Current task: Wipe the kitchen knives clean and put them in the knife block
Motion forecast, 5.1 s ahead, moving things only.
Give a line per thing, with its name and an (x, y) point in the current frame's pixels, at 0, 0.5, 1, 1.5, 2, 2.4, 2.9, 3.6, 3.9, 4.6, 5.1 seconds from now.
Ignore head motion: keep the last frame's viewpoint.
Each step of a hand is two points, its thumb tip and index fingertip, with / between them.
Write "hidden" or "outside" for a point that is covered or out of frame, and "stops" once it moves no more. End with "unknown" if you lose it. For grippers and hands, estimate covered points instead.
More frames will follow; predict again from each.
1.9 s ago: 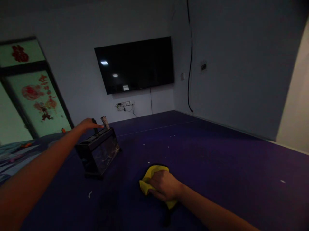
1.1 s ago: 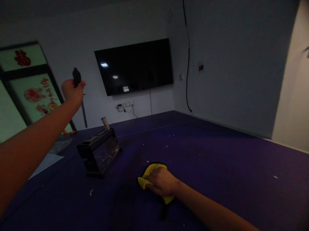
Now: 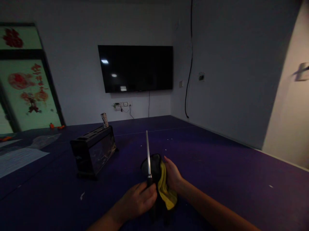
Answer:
black-handled honing steel: (149, 168) (153, 162) (156, 159) (150, 165) (150, 165) (150, 166) (149, 166) (150, 165) (149, 165) (150, 166) (152, 166)
yellow and gray cloth: (163, 182) (160, 183) (158, 183) (155, 190) (156, 191) stops
left hand: (152, 198)/(157, 195) (152, 197)/(155, 195) (147, 181)/(147, 175) (150, 181)/(151, 187) (152, 184)/(151, 186) stops

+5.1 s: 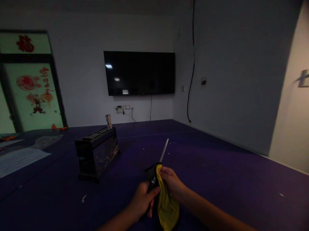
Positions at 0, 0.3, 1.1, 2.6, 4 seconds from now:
yellow and gray cloth: (165, 195) (165, 192) (166, 187) (169, 180) (170, 180)
left hand: (160, 188)/(157, 190) (160, 188)/(157, 191) (161, 191)/(157, 193) (162, 191)/(158, 194) (165, 201)/(156, 194)
right hand: (156, 173)/(154, 175) (158, 170)/(157, 173) (163, 163)/(161, 166) (167, 158)/(165, 160) (169, 155)/(167, 159)

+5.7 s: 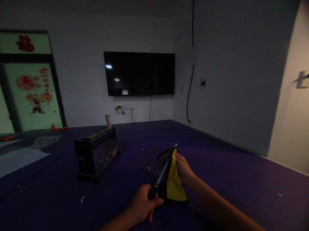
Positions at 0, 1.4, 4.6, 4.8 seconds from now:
right hand: (171, 154)/(170, 157) (170, 156)/(169, 159) (174, 153)/(171, 145) (173, 152)/(169, 154)

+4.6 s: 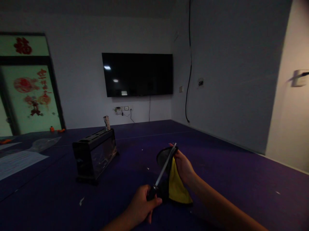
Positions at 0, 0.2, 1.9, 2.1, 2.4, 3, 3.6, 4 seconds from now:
yellow and gray cloth: (174, 177) (174, 177) (179, 171) (179, 171) (178, 172) (179, 171) (178, 172) (177, 174)
right hand: (173, 153)/(170, 145) (171, 152)/(167, 155) (179, 149)/(177, 152) unknown

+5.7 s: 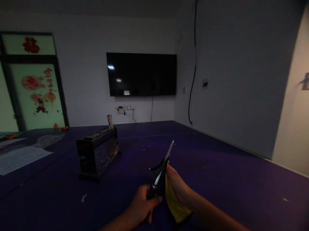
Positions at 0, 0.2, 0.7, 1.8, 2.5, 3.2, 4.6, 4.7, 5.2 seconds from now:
black-handled honing steel: (161, 171) (160, 171) (159, 170) (149, 164) (149, 164) stops
yellow and gray cloth: (170, 192) (169, 194) (167, 196) (165, 197) stops
left hand: (162, 198)/(155, 193) (162, 197)/(155, 194) (161, 196)/(155, 194) (158, 190)/(151, 189) (157, 188)/(152, 189) (155, 188)/(153, 193) (147, 180)/(150, 182) (149, 180)/(149, 180) (150, 182)/(148, 183)
right hand: (162, 165)/(159, 170) (160, 167)/(157, 173) (157, 171)/(153, 177) (155, 181)/(151, 187) (155, 180)/(147, 179) (155, 182)/(148, 182) (158, 176)/(151, 179) (158, 177)/(150, 179) (157, 177)/(150, 181)

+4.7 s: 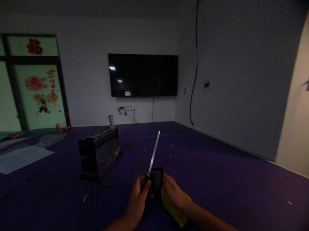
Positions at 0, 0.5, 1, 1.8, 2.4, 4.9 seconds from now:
black-handled honing steel: (152, 164) (154, 165) (153, 165) (153, 165) (158, 169) hidden
yellow and gray cloth: (166, 196) (166, 197) (166, 197) (166, 198) (167, 199) (176, 193)
left hand: (151, 181)/(151, 181) (152, 182)/(150, 184) (152, 181)/(150, 185) (151, 180)/(150, 184) (156, 185)/(153, 184) unknown
right hand: (160, 177)/(152, 179) (159, 178)/(152, 182) (159, 178)/(153, 184) (158, 180)/(156, 189) (160, 182)/(157, 189) (164, 190)/(166, 200)

